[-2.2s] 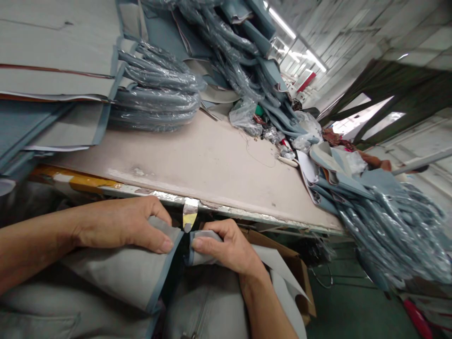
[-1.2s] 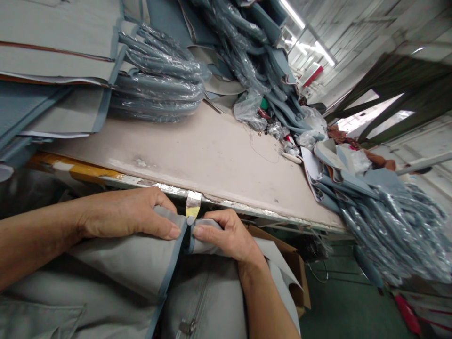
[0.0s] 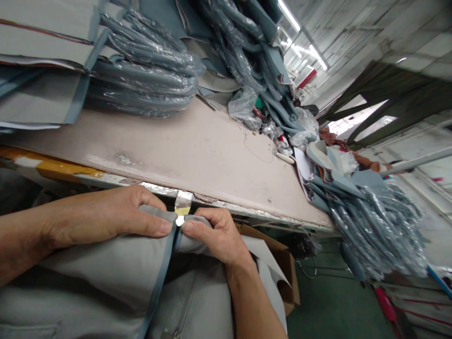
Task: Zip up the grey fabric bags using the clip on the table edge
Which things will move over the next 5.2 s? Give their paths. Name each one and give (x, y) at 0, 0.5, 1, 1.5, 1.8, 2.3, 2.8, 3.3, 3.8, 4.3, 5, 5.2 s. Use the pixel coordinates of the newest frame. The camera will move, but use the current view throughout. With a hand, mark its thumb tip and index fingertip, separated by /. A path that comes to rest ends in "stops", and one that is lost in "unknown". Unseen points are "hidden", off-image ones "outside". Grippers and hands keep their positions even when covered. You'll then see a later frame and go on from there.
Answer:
grey-lined blue fabric bag with handles: (145, 280) (144, 279) (145, 280) (152, 273) (151, 272) (154, 268) (154, 270) (152, 271) (152, 272) (153, 266) (153, 263) (154, 262)
left hand: (175, 228)/(154, 238) (179, 225)/(157, 234) (172, 229)/(150, 236) (178, 223)/(157, 226) (174, 228)/(157, 227) (181, 227)/(153, 233) (176, 226)/(155, 227) (174, 227)/(155, 228) (174, 226)/(156, 227) (180, 225)/(157, 226) (184, 218)/(158, 224) (183, 219)/(157, 224)
right hand: (175, 232)/(196, 239) (178, 223)/(194, 235) (174, 234)/(197, 240) (177, 228)/(197, 237) (174, 232)/(192, 238) (175, 225)/(191, 234) (172, 230)/(192, 236) (170, 237)/(190, 238) (170, 236)/(190, 237) (175, 228)/(192, 236) (185, 217)/(196, 231) (184, 215)/(195, 229)

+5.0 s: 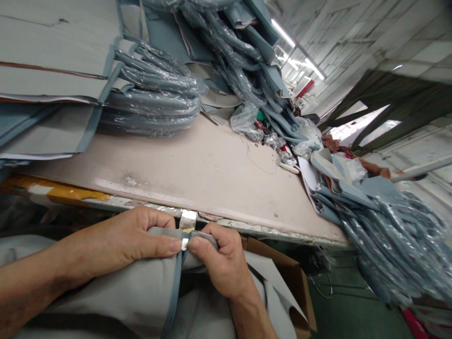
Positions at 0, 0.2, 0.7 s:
right hand: (189, 242)/(201, 256) (189, 239)/(200, 253) (199, 231)/(207, 247)

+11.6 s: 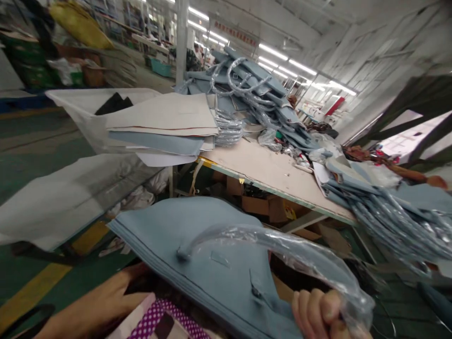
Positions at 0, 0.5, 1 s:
grey-lined blue fabric bag with handles: (208, 264) (230, 260) (272, 253)

